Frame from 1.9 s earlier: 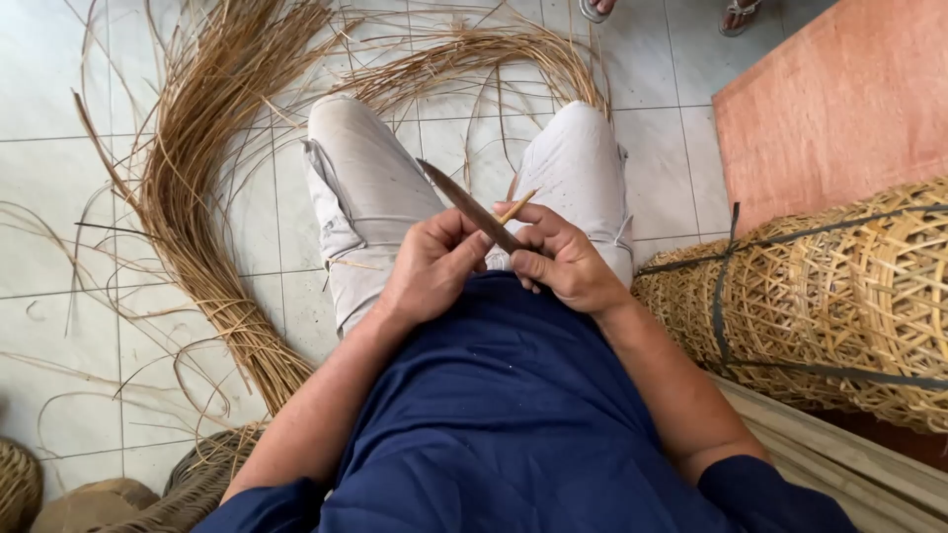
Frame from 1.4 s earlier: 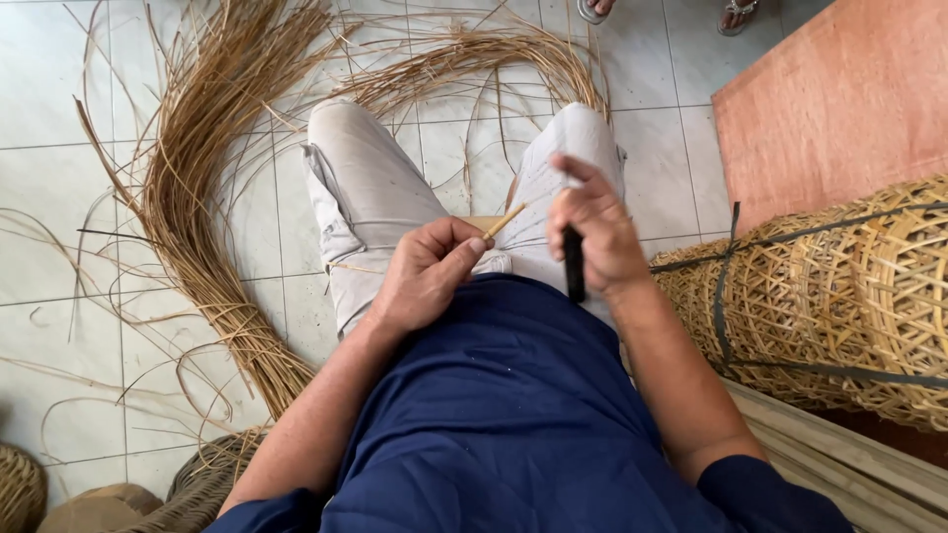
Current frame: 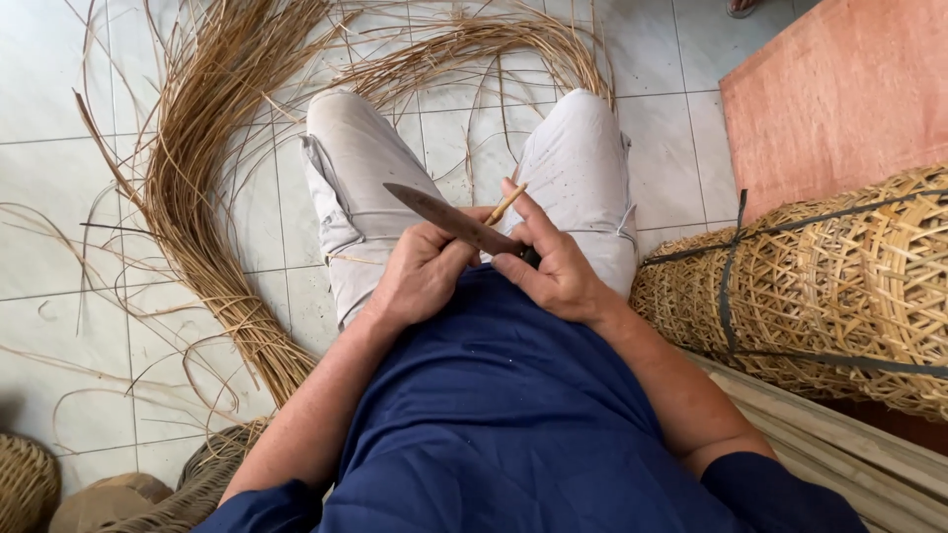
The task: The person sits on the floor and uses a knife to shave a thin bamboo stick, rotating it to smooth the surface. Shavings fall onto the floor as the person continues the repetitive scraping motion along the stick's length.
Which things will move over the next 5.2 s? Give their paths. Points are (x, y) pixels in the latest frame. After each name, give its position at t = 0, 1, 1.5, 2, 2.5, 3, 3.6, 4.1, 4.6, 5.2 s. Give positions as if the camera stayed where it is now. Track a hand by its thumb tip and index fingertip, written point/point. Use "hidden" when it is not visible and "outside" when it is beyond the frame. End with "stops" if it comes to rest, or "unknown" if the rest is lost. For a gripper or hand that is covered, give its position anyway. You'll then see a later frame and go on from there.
knife with black handle: (477, 234) (474, 226) (478, 225) (480, 219) (477, 221) (471, 225) (518, 188) (493, 232) (568, 188) (530, 221)
thin bamboo stick: (498, 213) (497, 217) (506, 219) (505, 211) (502, 211) (498, 217) (491, 215) (482, 235) (496, 221) (505, 219)
left hand: (491, 223)/(498, 248) (504, 233)/(510, 236) (500, 239)/(508, 246) (505, 235)/(505, 239) (510, 235)/(514, 235) (502, 238)/(511, 248) (482, 225)/(491, 236) (500, 230)/(487, 241) (487, 235)/(484, 240) (499, 229)/(504, 241)
right hand: (498, 258)/(508, 181) (504, 256)/(513, 179) (504, 256)/(512, 177) (501, 248)/(510, 173) (501, 250)/(505, 175) (501, 255)/(504, 179) (532, 226)/(518, 184) (511, 260)/(494, 212) (565, 204)/(547, 152) (537, 239)/(515, 189)

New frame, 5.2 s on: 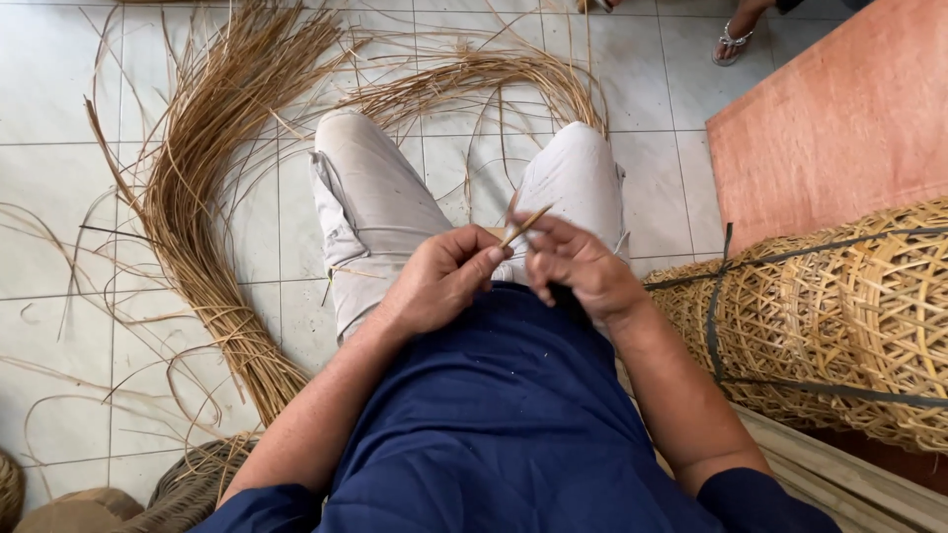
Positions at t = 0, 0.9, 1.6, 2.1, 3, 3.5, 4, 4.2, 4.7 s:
knife with black handle: (530, 244) (575, 214) (572, 210) (508, 249) (554, 207) (547, 237) (509, 255) (553, 239) (548, 236)
left hand: (501, 251)/(505, 262) (489, 255)/(494, 269) (497, 261)/(487, 262) (501, 262)/(484, 269) (487, 263)/(488, 275) (479, 252)/(480, 265) (484, 258)/(488, 271) (485, 256)/(488, 267) (493, 257)/(480, 264)
right hand: (536, 261)/(516, 214) (576, 231)/(558, 176) (574, 225)/(554, 180) (529, 275)/(511, 236) (555, 233)/(536, 196) (552, 254)/(535, 197) (521, 278)/(499, 232) (554, 245)/(533, 199) (547, 245)/(535, 210)

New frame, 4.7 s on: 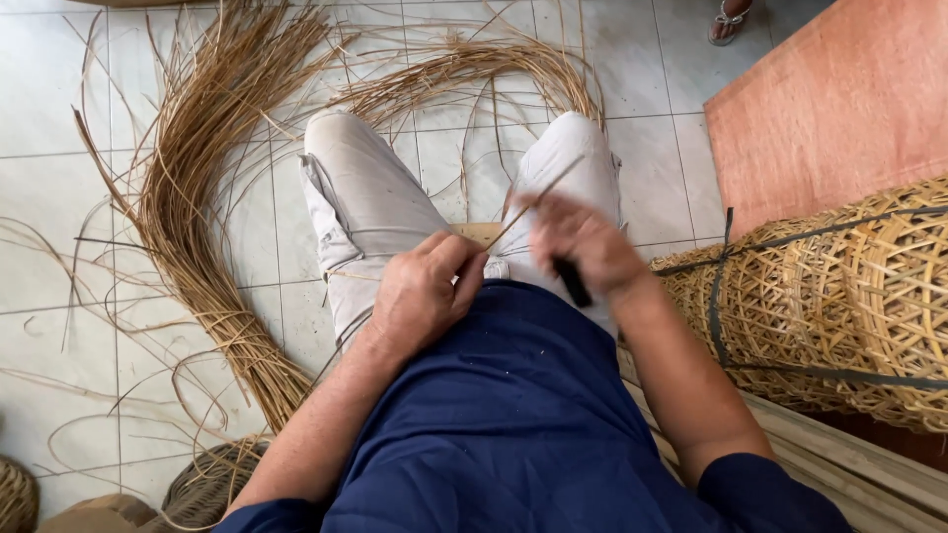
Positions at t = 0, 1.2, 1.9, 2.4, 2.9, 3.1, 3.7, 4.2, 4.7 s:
knife with black handle: (542, 231) (491, 257) (519, 244) (537, 238) (596, 206) (499, 252) (499, 248) (550, 216) (569, 210)
right hand: (541, 240)/(527, 205) (525, 275)/(500, 229) (525, 259)/(506, 222) (540, 245)/(519, 206) (588, 191)/(572, 149) (514, 278)/(490, 236) (515, 274)/(486, 225) (547, 227)/(528, 182) (562, 203)/(542, 170)

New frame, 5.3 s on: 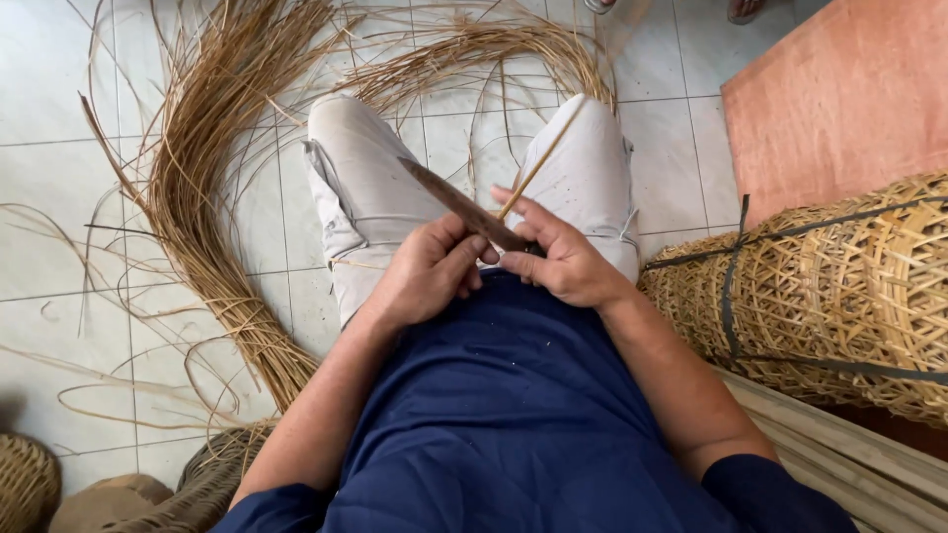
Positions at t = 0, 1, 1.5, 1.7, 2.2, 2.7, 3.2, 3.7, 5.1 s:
knife with black handle: (486, 224) (485, 229) (474, 231) (476, 225) (472, 234) stops
left hand: (486, 237)/(497, 254) (477, 243)/(496, 250) (493, 246)/(496, 256) (484, 248)/(485, 260) (504, 246)/(503, 258) (500, 244)/(506, 253) (499, 244)/(505, 252) (493, 250)/(485, 253) (487, 253)/(480, 260)
right hand: (503, 261)/(493, 189) (494, 263)/(488, 191) (498, 269)/(496, 196) (493, 262)/(493, 190) (487, 270)/(479, 196) (484, 273)/(473, 197) (484, 272)/(475, 196) (484, 263)/(474, 192) (485, 267)/(483, 194)

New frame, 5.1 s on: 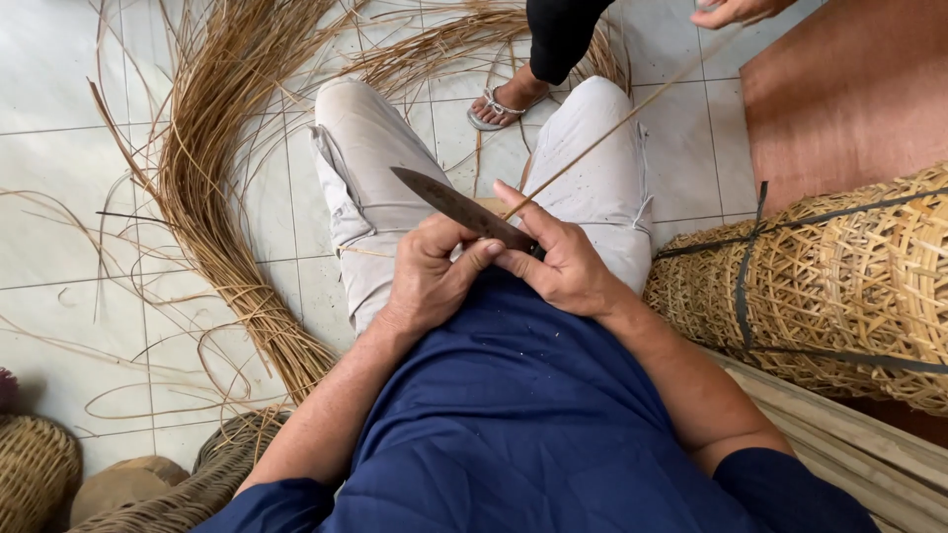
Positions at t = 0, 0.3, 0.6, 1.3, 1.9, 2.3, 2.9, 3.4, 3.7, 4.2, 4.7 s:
knife with black handle: (477, 218) (474, 224) (472, 222) (480, 215) (471, 223) (483, 216) (607, 204) (779, 124) (676, 211) (642, 222) (674, 178)
thin bamboo stick: (508, 215) (504, 217) (503, 215) (512, 214) (503, 217) (507, 211) (515, 224) (493, 226) (479, 220) (475, 212) (478, 254)
left hand: (497, 240)/(489, 247) (513, 237)/(514, 236) (504, 243)/(496, 250) (497, 240)/(493, 245) (503, 242)/(505, 221) (488, 228)/(493, 232) (504, 237)/(505, 235) (481, 243)/(487, 247) (471, 236)/(474, 240) (465, 222)/(473, 239) (464, 264)/(467, 278)
right hand: (495, 255)/(493, 179) (494, 260)/(488, 184) (496, 257)/(496, 179) (496, 249)/(494, 185) (491, 259)/(482, 185) (511, 259)/(487, 191) (596, 199)/(577, 145) (774, 152)/(767, 75) (662, 263)/(630, 206) (654, 221)/(600, 218) (674, 154)/(646, 106)

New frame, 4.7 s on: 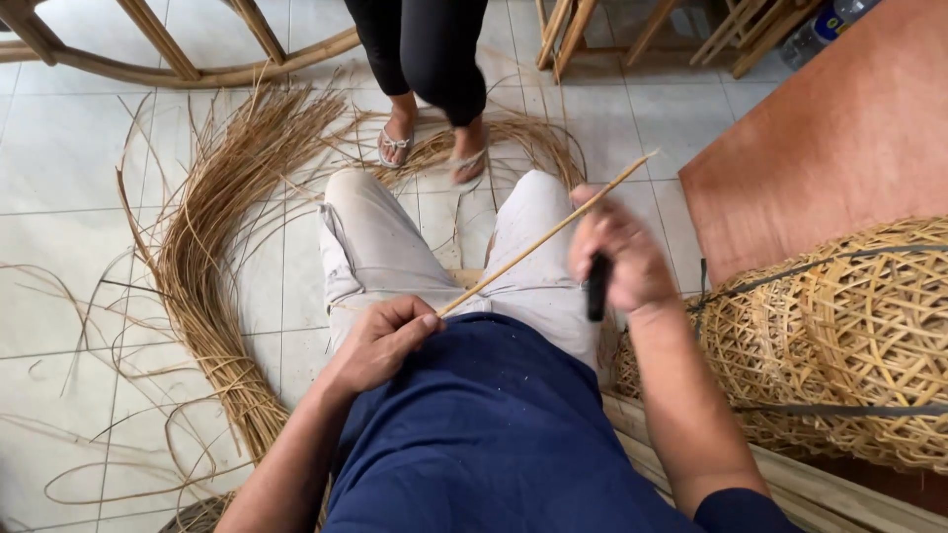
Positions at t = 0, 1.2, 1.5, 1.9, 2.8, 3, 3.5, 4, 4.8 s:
knife with black handle: (601, 244) (504, 281) (569, 254) (562, 249) (523, 284) (555, 256) (574, 239) (557, 251) (562, 254)
thin bamboo stick: (447, 309) (481, 288) (480, 291) (477, 290) (474, 284) (470, 283) (468, 284) (468, 289) (474, 289)
left hand: (435, 317)/(438, 331) (470, 298)/(472, 309) (468, 302)/(470, 319) (467, 296)/(469, 314) (465, 294)/(452, 302) (461, 295)/(448, 300) (459, 295)/(453, 297) (455, 295)/(458, 302) (463, 298)/(465, 312)
right hand: (598, 226)/(575, 191) (519, 297)/(496, 259) (562, 255)/(542, 213) (557, 251)/(539, 207) (523, 288)/(506, 252) (548, 255)/(534, 220) (569, 229)/(554, 196) (552, 244)/(534, 207) (554, 249)/(537, 209)

